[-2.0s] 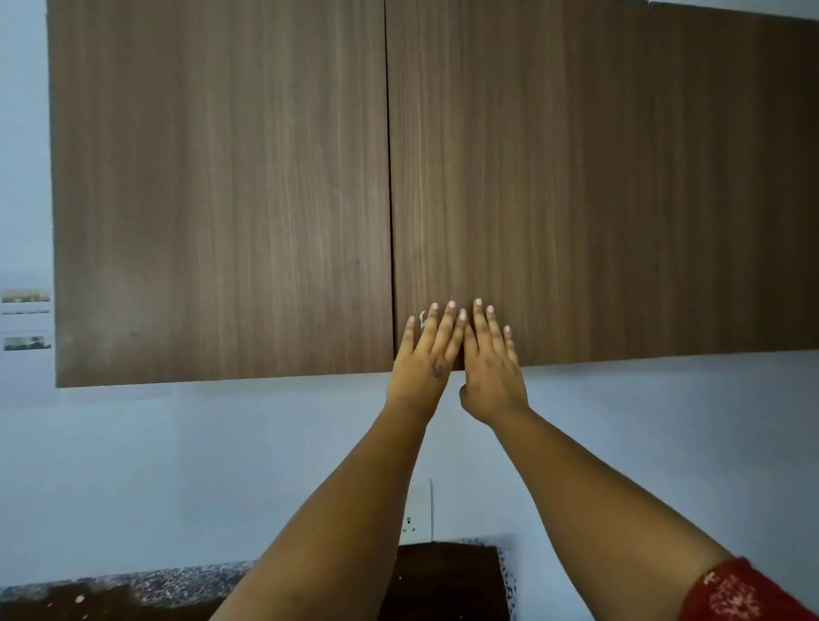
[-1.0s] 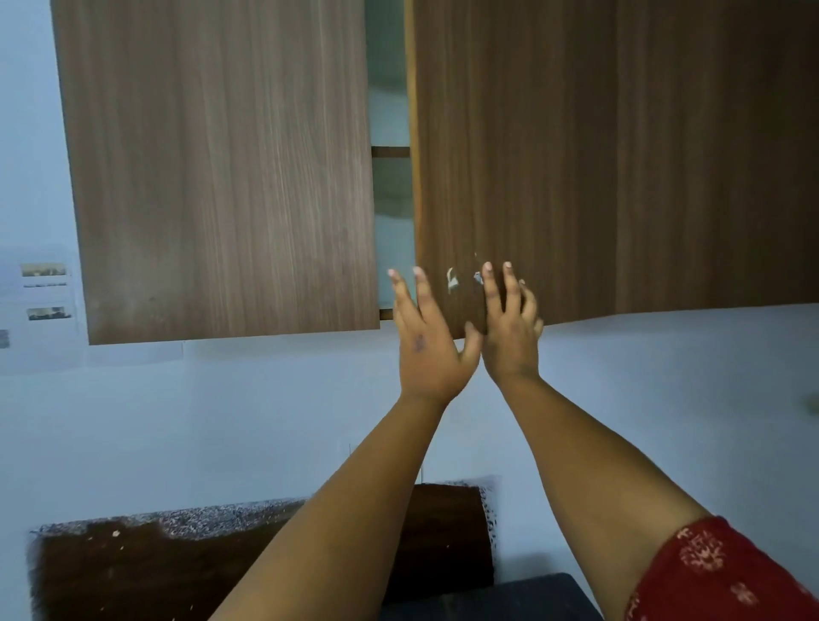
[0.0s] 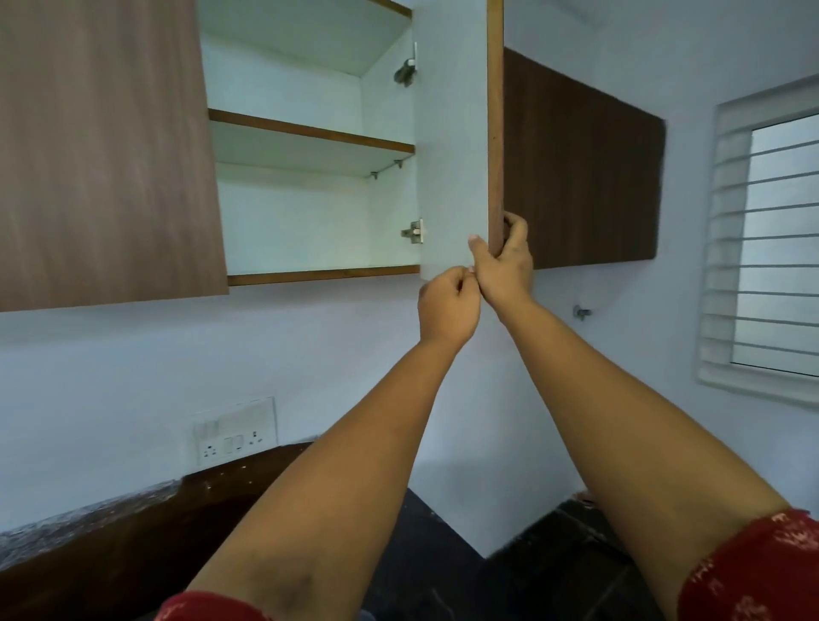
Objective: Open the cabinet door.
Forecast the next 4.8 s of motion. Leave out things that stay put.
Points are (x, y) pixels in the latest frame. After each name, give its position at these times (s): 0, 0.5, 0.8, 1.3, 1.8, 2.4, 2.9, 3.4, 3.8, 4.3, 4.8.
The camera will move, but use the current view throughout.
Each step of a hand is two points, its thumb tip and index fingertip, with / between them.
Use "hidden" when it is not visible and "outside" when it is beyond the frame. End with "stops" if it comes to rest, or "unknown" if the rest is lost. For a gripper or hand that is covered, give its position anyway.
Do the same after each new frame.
wood-grain cabinet door: (457, 126) (501, 120) (492, 122) (457, 163) stops
wood-grain cabinet door: (100, 138) (100, 138) (100, 138) (100, 138) (100, 138) (100, 138) outside outside outside outside outside
left hand: (466, 269)/(481, 287) (583, 280)/(573, 252) (600, 272)/(594, 252) (456, 281)/(434, 236) (217, 300)/(179, 257) (162, 278)/(131, 251) (180, 310)/(152, 286) outside outside unknown
right hand: (473, 232)/(497, 214) (604, 247)/(625, 214) (596, 256)/(600, 209) (480, 267)/(489, 219) (257, 290)/(282, 249) (206, 252)/(226, 251) (205, 258)/(215, 263) (47, 264)/(73, 263) outside unknown

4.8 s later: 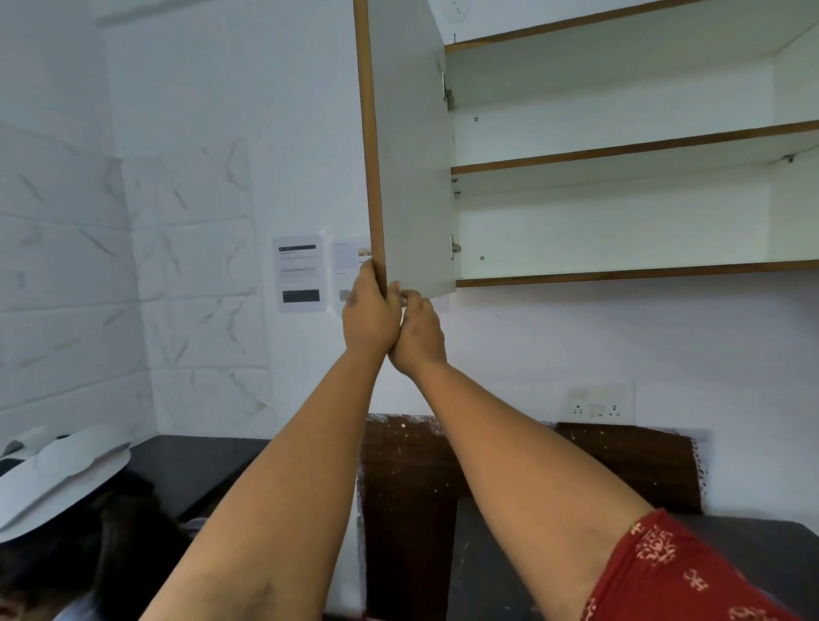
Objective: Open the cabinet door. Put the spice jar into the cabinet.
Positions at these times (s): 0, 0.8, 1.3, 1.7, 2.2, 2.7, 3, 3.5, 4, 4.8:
wood-grain cabinet door: (409, 143) (417, 274) stops
jar of orange-red chilli powder: (592, 590) (592, 590) (592, 590) (592, 590) (601, 534) (593, 484) (602, 467) (598, 441) (597, 412) (548, 257)
left hand: (390, 280)/(383, 276) (560, 484)/(513, 449) (596, 597)/(565, 579) (583, 569)/(559, 555) (548, 526)/(536, 530) (576, 479)/(601, 503) (585, 460)/(593, 474) (579, 434)/(590, 446) (573, 413)/(587, 415) (513, 273)/(515, 269)
right hand: (387, 327)/(400, 294) (644, 489)/(661, 468) (642, 596)/(660, 567) (578, 586)/(582, 556) (584, 507)/(590, 498) (584, 443)/(596, 459) (598, 440)/(600, 460) (612, 434)/(596, 440) (591, 431)/(584, 416) (529, 267)/(556, 249)

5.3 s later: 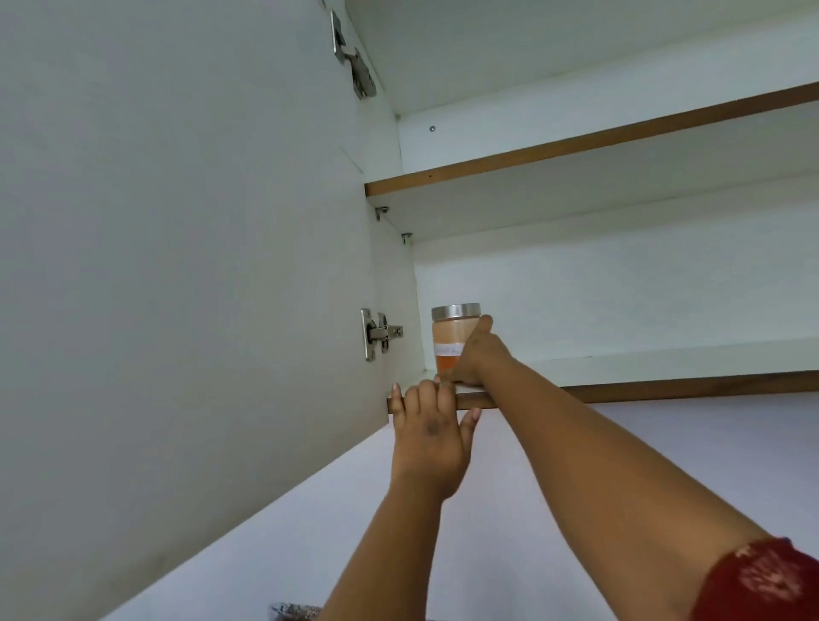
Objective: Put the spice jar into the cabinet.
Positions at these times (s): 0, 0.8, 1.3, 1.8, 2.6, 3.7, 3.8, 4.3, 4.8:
jar of orange-red chilli powder: (456, 342) (426, 349) stops
jar of black pepper: outside outside outside outside outside outside outside outside (536, 330)
left hand: (469, 407)/(448, 402) (469, 406)/(451, 394) (484, 416)/(455, 395) outside outside outside outside outside (537, 398)/(477, 363)
right hand: (433, 376)/(478, 324) (411, 379)/(458, 335) (483, 393)/(493, 385) outside outside outside outside outside (511, 383)/(562, 318)

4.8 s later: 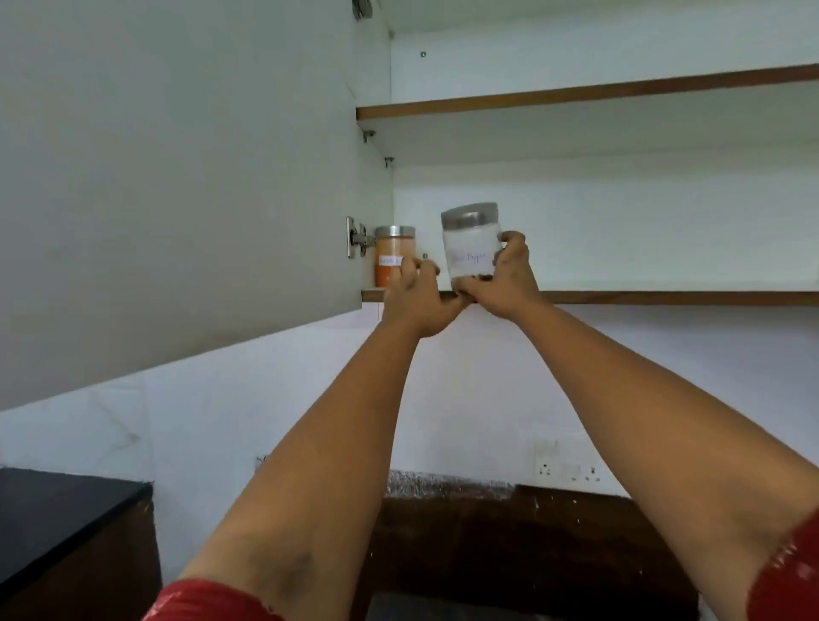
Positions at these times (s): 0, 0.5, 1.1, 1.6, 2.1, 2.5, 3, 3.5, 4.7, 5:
jar of black pepper: (472, 246) (444, 256) (436, 256) stops
jar of cinnamon sticks: outside outside outside outside outside outside outside outside (601, 616) (565, 559)
left hand: (467, 295)/(431, 269) (421, 326)/(416, 284) (414, 330)/(417, 283) (413, 337)/(414, 286) (466, 485)/(428, 448) outside outside outside outside (528, 568)/(537, 571)
right hand: (451, 282)/(496, 242) (426, 282)/(461, 264) (418, 279)/(449, 254) (460, 275)/(474, 298) (511, 419)/(525, 388) outside outside outside outside/(600, 608) (565, 602)/(575, 562)

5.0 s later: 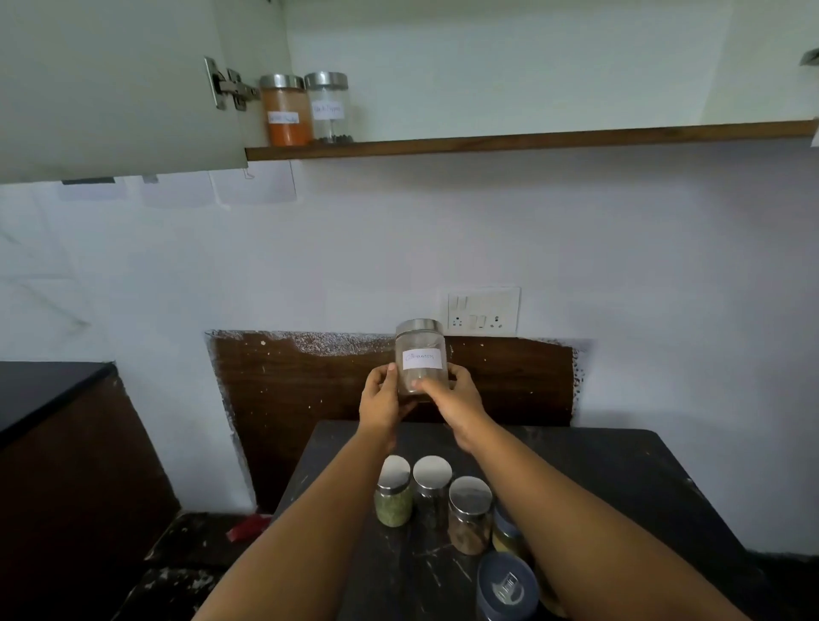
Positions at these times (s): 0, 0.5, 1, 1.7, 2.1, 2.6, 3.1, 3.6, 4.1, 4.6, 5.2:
jar of cinnamon sticks: (421, 359) (394, 105) (399, 106) (378, 113) (372, 111) stops
jar of green fennel seeds: (393, 492) (393, 492) (393, 492) (393, 492) (393, 492) (393, 492) (393, 492) (393, 492) (393, 492) (390, 525) (371, 473)
left hand: (395, 368)/(404, 371) (352, 109)/(373, 122) (350, 167)/(343, 136) (339, 177)/(344, 137) (340, 181)/(343, 139) (349, 198)/(347, 139) (384, 359)/(380, 313) (372, 503)/(361, 469) (360, 516)/(348, 495) (357, 521)/(346, 493) (331, 458)/(355, 485)
right hand: (412, 382)/(436, 364) (366, 138)/(404, 126) (379, 136)/(421, 105) (359, 141)/(398, 126) (355, 140)/(413, 103) (371, 133)/(393, 141) (392, 340)/(409, 323) (395, 493)/(413, 465) (360, 494)/(388, 448) (354, 525)/(370, 482) (364, 441)/(365, 446)

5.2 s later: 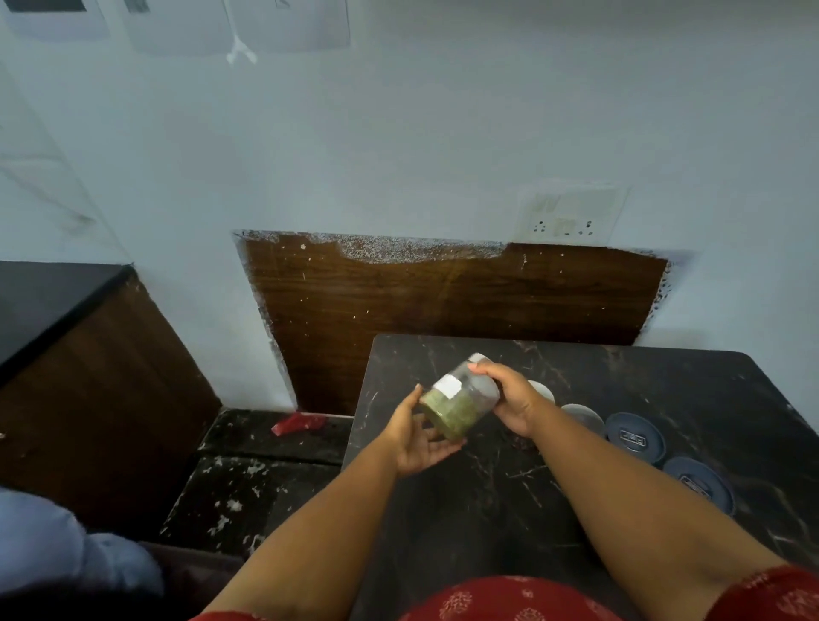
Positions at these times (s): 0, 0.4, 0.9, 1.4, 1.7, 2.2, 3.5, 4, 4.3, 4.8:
jar of green fennel seeds: (461, 397) (476, 378) (481, 370) (504, 281) (570, 41) outside outside outside outside hidden
left hand: (429, 386)/(451, 412) (460, 365)/(482, 376) (455, 362)/(481, 370) (473, 270)/(492, 284) (513, 54)/(545, 70) outside outside outside outside (525, 387)/(511, 345)
right hand: (469, 370)/(463, 373) (504, 338)/(460, 362) (510, 335)/(467, 347) (481, 290)/(496, 276) (529, 89)/(563, 53) outside outside outside outside (570, 353)/(609, 333)

